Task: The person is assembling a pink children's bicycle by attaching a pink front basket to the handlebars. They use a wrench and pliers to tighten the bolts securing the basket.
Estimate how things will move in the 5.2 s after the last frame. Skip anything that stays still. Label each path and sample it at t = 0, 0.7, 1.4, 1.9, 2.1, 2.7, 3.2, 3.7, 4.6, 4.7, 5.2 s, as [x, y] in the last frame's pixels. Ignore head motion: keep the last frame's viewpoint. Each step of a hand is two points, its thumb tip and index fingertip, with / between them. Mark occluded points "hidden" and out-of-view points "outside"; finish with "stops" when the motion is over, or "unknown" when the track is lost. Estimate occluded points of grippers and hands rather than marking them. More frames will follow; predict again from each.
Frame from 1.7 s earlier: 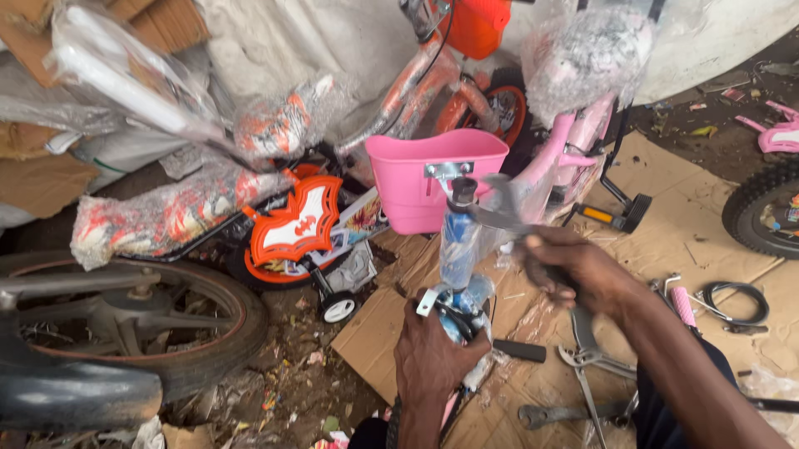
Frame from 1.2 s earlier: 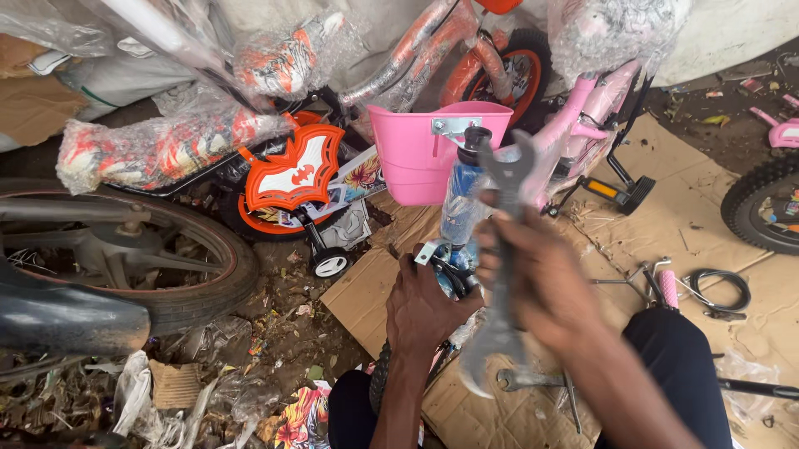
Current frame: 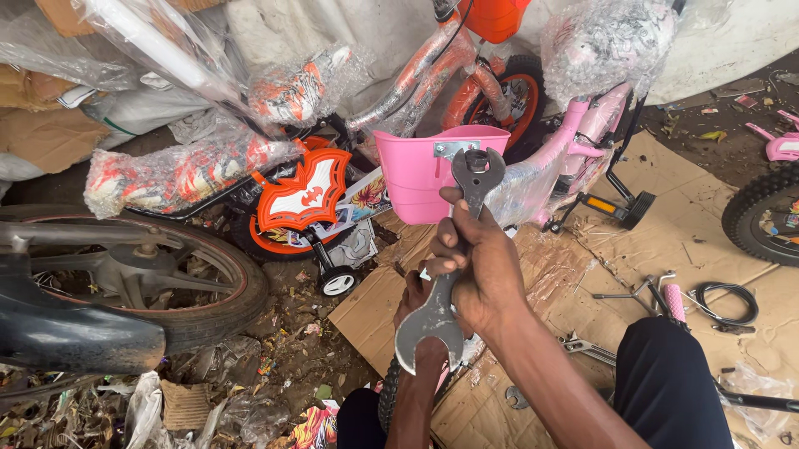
large double-ended steel wrench: [452, 256] [459, 259] [454, 254] [472, 249] [482, 249] [533, 242] [566, 185] [512, 278] [413, 239] [436, 253] [453, 255]
pink and blue children's bicycle with pink basket: [524, 190] [523, 189] [528, 192] [527, 185] [527, 185] [523, 172] [511, 187] [534, 178] [523, 188] stops
left hand: [461, 306]/[436, 266] [465, 314]/[425, 268] [472, 314]/[435, 270] [462, 326]/[421, 264] [445, 291]/[426, 273] [474, 301]/[442, 259] [472, 299]/[435, 258] [479, 302]/[436, 261] [473, 305]/[437, 267] [475, 304]/[437, 267] [481, 306]/[442, 266]
right hand: [464, 203]/[447, 194] [467, 198]/[455, 205] [456, 201]/[456, 192] [468, 196]/[456, 181] [468, 190]/[474, 198] [496, 194]/[511, 206] [534, 201]/[530, 198] [502, 222]/[494, 213] [444, 186]/[445, 179] [457, 177]/[454, 176] [464, 189]/[457, 185]

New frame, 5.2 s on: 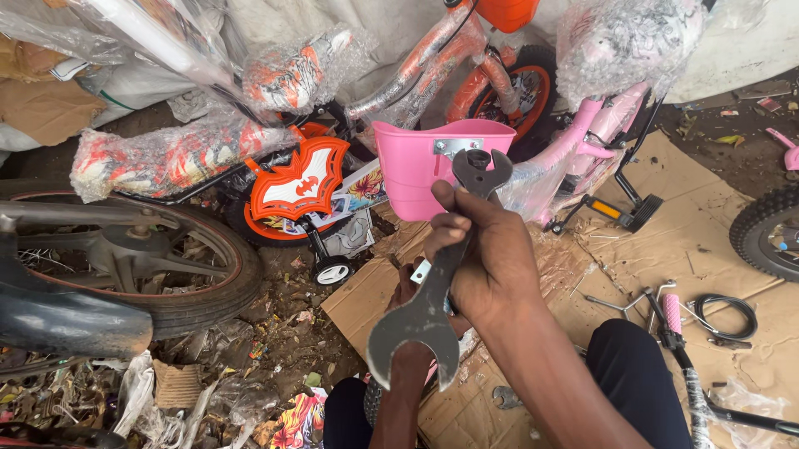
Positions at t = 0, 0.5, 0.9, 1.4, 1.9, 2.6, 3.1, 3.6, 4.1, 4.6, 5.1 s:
large double-ended steel wrench: [446, 259] [444, 255] [451, 255] [548, 303] [493, 282] [411, 248] [432, 245] [580, 211] [605, 248] [412, 256] [393, 240]
pink and blue children's bicycle with pink basket: [528, 187] [528, 183] [532, 184] [526, 194] [536, 181] [529, 188] [528, 182] [510, 202] [516, 190] [524, 186] [521, 184]
left hand: [474, 307]/[437, 264] [488, 312]/[449, 265] [481, 310]/[441, 262] [467, 314]/[431, 261] [470, 307]/[429, 255] [467, 293]/[435, 258] [473, 300]/[444, 267] [469, 296]/[433, 257] [480, 292]/[427, 252] [461, 290]/[419, 252] [455, 304]/[422, 274]
right hand: [462, 192]/[455, 187] [456, 182]/[444, 178] [468, 181]/[460, 180] [481, 248]/[472, 257] [488, 210]/[480, 207] [450, 181]/[452, 176] [452, 174]/[453, 178] [527, 189]/[525, 199] [568, 203]/[550, 213] [449, 193]/[448, 184] [436, 184]/[438, 177]

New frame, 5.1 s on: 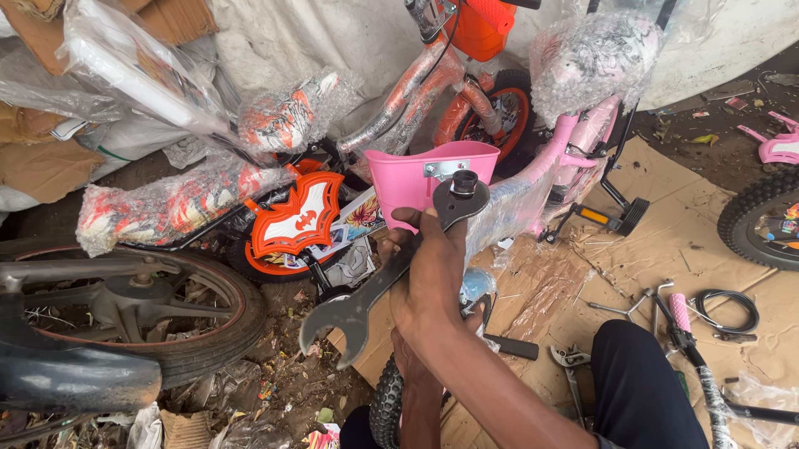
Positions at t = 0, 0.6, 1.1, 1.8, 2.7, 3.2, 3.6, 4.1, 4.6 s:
large double-ended steel wrench: [396, 266] [379, 229] [376, 230] [551, 273] [427, 285] [383, 239] [388, 242] [565, 219] [579, 182]
pink and blue children's bicycle with pink basket: [512, 202] [513, 204] [510, 204] [512, 193] [518, 202] [516, 201] [517, 205] [498, 217] [507, 212]
left hand: [462, 323]/[427, 297] [461, 323]/[435, 305] [465, 318]/[446, 307] [473, 318]/[437, 285] [471, 309]/[430, 279] [452, 316]/[437, 302] [454, 315]/[432, 300] [477, 314]/[434, 281] [478, 309]/[424, 275]
right hand: [431, 210]/[431, 203] [428, 188]/[439, 175] [420, 191]/[437, 174] [492, 224]/[498, 226] [452, 217]/[450, 209] [432, 192]/[445, 177] [437, 193]/[441, 184] [506, 213]/[506, 222] [523, 198]/[520, 192]

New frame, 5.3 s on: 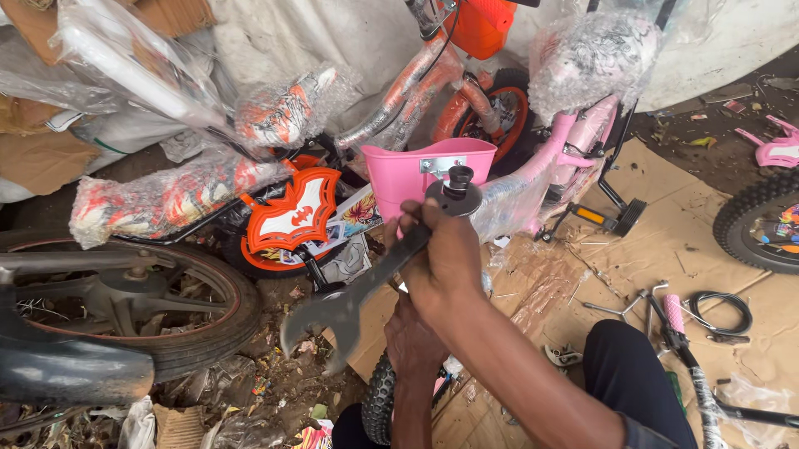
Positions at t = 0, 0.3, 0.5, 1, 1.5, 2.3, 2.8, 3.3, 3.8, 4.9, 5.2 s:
large double-ended steel wrench: [387, 266] [383, 258] [380, 249] [454, 286] [570, 217] [372, 254] [388, 246] [369, 224] [370, 216] [402, 253] [561, 177]
pink and blue children's bicycle with pink basket: [509, 201] [505, 203] [508, 199] [511, 189] [503, 218] [503, 200] [502, 203] [504, 203] [506, 198] [509, 201] [508, 208]
left hand: [455, 316]/[424, 292] [455, 309]/[427, 291] [445, 310]/[428, 300] [470, 306]/[425, 281] [472, 309]/[421, 274] [446, 313]/[424, 292] [439, 328]/[425, 313] [459, 321]/[441, 304] [460, 323]/[439, 305] [466, 316]/[434, 290] [475, 306]/[429, 275]
right hand: [431, 198]/[424, 202] [428, 201]/[425, 197] [428, 194]/[424, 188] [462, 198]/[453, 200] [508, 193]/[495, 212] [416, 199]/[417, 192] [421, 196]/[417, 190] [419, 192]/[426, 180] [415, 190]/[423, 178] [438, 194]/[423, 195] [512, 173]/[492, 178]

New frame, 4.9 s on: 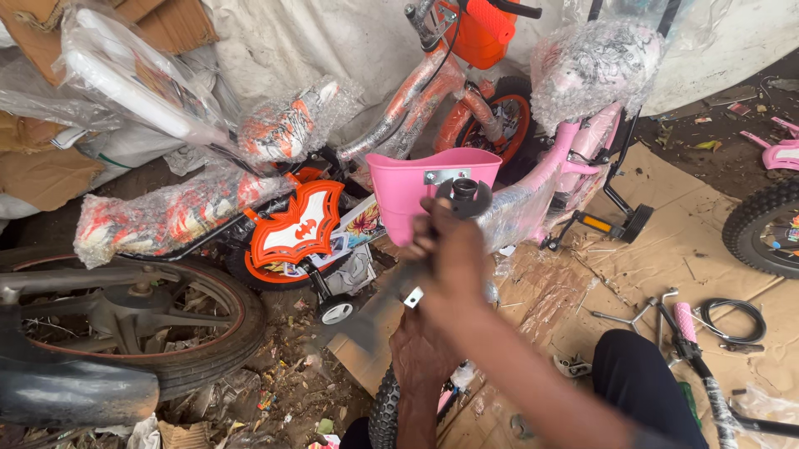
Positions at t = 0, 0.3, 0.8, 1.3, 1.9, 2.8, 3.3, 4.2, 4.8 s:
large double-ended steel wrench: [406, 268] [571, 190] [549, 288] [520, 389] stops
pink and blue children's bicycle with pink basket: [514, 210] [513, 217] [517, 207] [519, 225] [517, 220] [515, 214] stops
left hand: [471, 328]/[438, 301] [480, 317]/[433, 286] [481, 319]/[432, 286] [494, 325]/[442, 287] [487, 322]/[438, 292] [486, 327]/[436, 306] [485, 325]/[431, 295] [485, 322]/[431, 291] [484, 322]/[432, 301]
right hand: [442, 205]/[427, 206] [517, 183]/[497, 188] [562, 244]/[564, 241] [536, 193]/[541, 180] [470, 212]/[464, 196] [480, 201]/[457, 186] [472, 203]/[443, 180] [480, 145]/[474, 132] [487, 190]/[458, 176]

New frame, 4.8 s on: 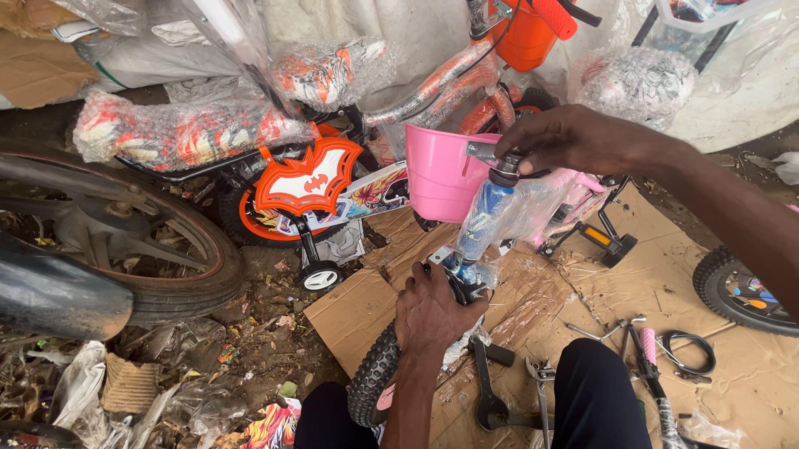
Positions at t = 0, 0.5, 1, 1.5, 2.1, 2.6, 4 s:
right hand: [526, 168]/[499, 151] [521, 170]/[494, 158] [520, 171]/[494, 155] [517, 171]/[491, 154] [510, 171]/[494, 154] [517, 171]/[494, 157] [523, 170]/[493, 152]

